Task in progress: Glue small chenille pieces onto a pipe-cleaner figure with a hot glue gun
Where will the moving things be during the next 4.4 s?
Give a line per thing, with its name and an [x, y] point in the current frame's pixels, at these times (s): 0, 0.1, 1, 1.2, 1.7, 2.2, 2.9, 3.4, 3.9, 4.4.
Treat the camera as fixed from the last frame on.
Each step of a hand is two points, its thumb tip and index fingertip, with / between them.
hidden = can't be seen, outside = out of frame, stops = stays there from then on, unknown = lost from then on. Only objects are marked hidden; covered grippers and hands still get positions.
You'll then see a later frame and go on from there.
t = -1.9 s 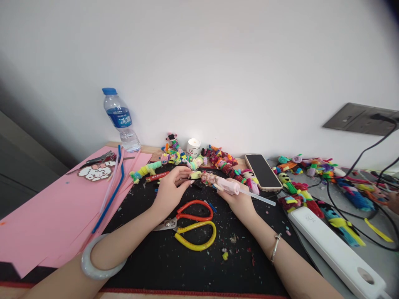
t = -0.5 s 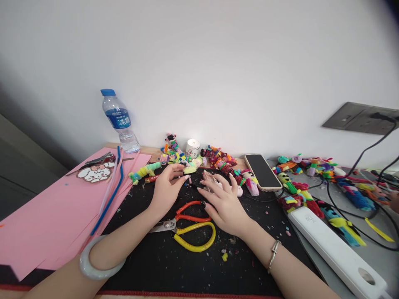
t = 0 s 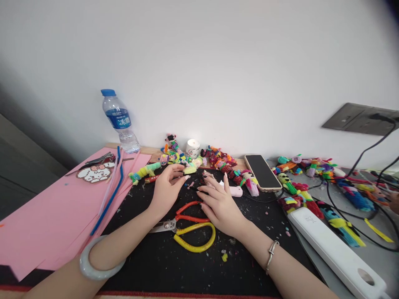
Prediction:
small green, black and pink pipe-cleaner figure: [190, 169] [190, 170] [205, 187] [206, 190] stops
short black chenille piece: hidden hidden [214, 185] [208, 186] [208, 186] [208, 187] [208, 185] [206, 184] [206, 192] [207, 188]
left hand: [186, 176]/[184, 169] [187, 176]/[185, 169] [199, 193]/[199, 182] [200, 194]/[202, 182] [202, 194]/[202, 182] [201, 195]/[203, 184] [203, 193]/[201, 184] [201, 192]/[200, 183] [201, 193]/[199, 185] [203, 193]/[198, 191]
right hand: [202, 202]/[195, 197] [205, 198]/[199, 196] [224, 188]/[214, 185] [222, 189]/[212, 188] [221, 189]/[211, 188] [221, 190]/[210, 189] [220, 188]/[212, 187] [224, 187]/[215, 182] [214, 192]/[211, 187] [214, 194]/[210, 185]

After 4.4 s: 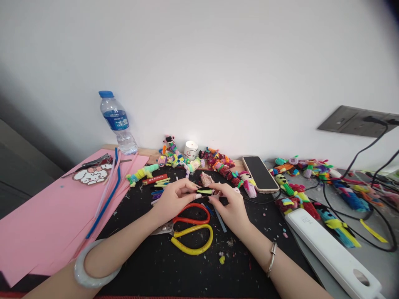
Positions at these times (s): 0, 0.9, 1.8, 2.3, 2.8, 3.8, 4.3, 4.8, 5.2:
scissors with red and yellow handles: [175, 228] [175, 228] [175, 228] [175, 228] [177, 224] [216, 197] [225, 189] [212, 192] [211, 194]
small green, black and pink pipe-cleaner figure: [205, 192] [203, 192] [205, 193] [183, 170] [171, 161] [178, 166] [177, 164] [185, 172] [185, 174]
left hand: [200, 195]/[195, 193] [199, 195]/[194, 198] [202, 199]/[200, 194] [187, 175]/[182, 176] [177, 165]/[170, 168] [181, 168]/[172, 171] [181, 167]/[172, 167] [189, 178]/[187, 169] [188, 180]/[187, 171]
right hand: [211, 196]/[208, 187] [212, 194]/[207, 195] [213, 194]/[208, 192] [202, 216]/[191, 198] [200, 235]/[193, 225] [204, 198]/[208, 197] [215, 189]/[218, 189] [210, 202]/[215, 192] [208, 201]/[216, 197]

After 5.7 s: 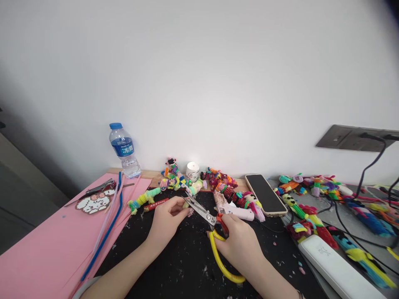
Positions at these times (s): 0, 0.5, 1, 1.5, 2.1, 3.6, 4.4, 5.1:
left hand: [191, 209]/[191, 206] [189, 206]/[185, 199] [189, 208]/[183, 209] [189, 208]/[184, 214] [188, 208]/[184, 211] [188, 207]/[191, 210] [188, 208]/[195, 201] [190, 207]/[189, 202]
right hand: [215, 230]/[222, 232] [214, 231]/[220, 221] [212, 234]/[218, 232] [212, 235]/[220, 238] [210, 237]/[218, 226] [211, 233]/[218, 224] [212, 233]/[221, 238] [211, 232]/[218, 225]

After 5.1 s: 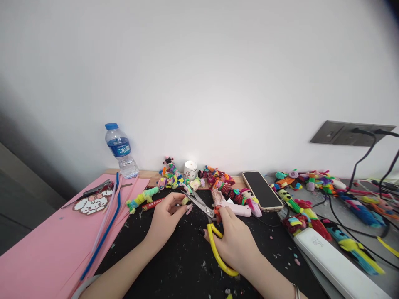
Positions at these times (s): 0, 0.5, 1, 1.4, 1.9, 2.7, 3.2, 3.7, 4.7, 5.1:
scissors with red and yellow handles: [213, 215] [213, 218] [213, 218] [216, 212] [215, 212] [196, 245] [185, 258] stops
small green, black and pink pipe-cleaner figure: [185, 200] [186, 203] [186, 202] [186, 198] [187, 197] [180, 192] [181, 193] [185, 197] [183, 199] [186, 203]
left hand: [188, 205]/[187, 200] [187, 206]/[188, 205] [186, 207]/[187, 205] [189, 202]/[188, 196] [185, 196]/[189, 197] [182, 195]/[178, 188] [183, 196]/[179, 190] [184, 196]/[181, 195] [181, 196]/[184, 191] [186, 195]/[190, 192]
right hand: [209, 228]/[216, 221] [212, 227]/[218, 227] [210, 229]/[221, 231] [213, 226]/[219, 217] [213, 224]/[219, 220] [204, 254]/[199, 236] [201, 270]/[189, 243] [234, 214]/[227, 202] [216, 213]/[216, 211] [214, 216]/[218, 220]

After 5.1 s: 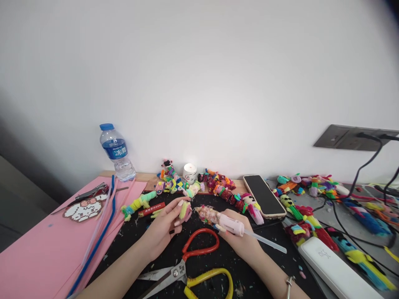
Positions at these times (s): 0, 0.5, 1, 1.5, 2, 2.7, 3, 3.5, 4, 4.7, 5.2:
pink hot glue gun: [223, 221] [224, 216] [224, 218] [219, 220] [219, 219] [218, 221] [218, 223] [220, 221] [219, 220] [226, 212] [219, 215]
small green, black and pink pipe-cleaner figure: [185, 211] [193, 210] [190, 212] [191, 214] [191, 213] [190, 212] [189, 211] [189, 212] [188, 213] [185, 203] [185, 200]
left hand: [185, 202]/[189, 198] [194, 214]/[192, 202] [193, 216]/[194, 204] [194, 223]/[194, 207] [194, 223]/[193, 207] [191, 221]/[190, 205] [190, 221]/[189, 204] [191, 221]/[191, 206] [192, 222]/[190, 207] [189, 210]/[188, 200] [182, 201]/[183, 193]
right hand: [214, 225]/[219, 230] [217, 223]/[222, 229] [217, 223]/[221, 229] [213, 225]/[216, 228] [215, 225]/[218, 229] [213, 226]/[223, 234] [213, 228]/[225, 235] [214, 225]/[218, 230] [214, 225]/[220, 230] [222, 216]/[220, 217] [230, 222]/[221, 206]

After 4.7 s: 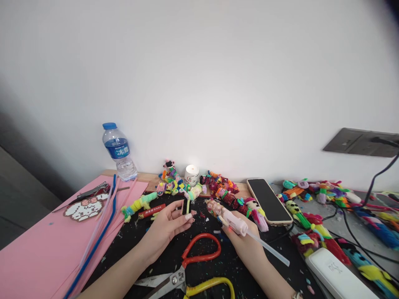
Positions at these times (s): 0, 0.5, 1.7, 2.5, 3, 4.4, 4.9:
pink hot glue gun: [228, 218] [221, 220] [219, 223] stops
small green, black and pink pipe-cleaner figure: [186, 207] [186, 204] [185, 200] [183, 205] [184, 205] [186, 201] [196, 212]
short pink chenille piece: hidden hidden [189, 221] [189, 221] [189, 221] [192, 224] [207, 236]
left hand: [190, 214]/[189, 203] [183, 204]/[184, 196] [180, 207]/[185, 205] [189, 212]/[176, 210] [188, 211]/[175, 205] [187, 222]/[190, 208] [202, 236]/[198, 218]
right hand: [224, 222]/[223, 222] [233, 228]/[224, 211] [234, 219]/[227, 212] [234, 219]/[226, 213] [234, 220]/[226, 213] [233, 220]/[225, 213] [216, 236]/[211, 234]

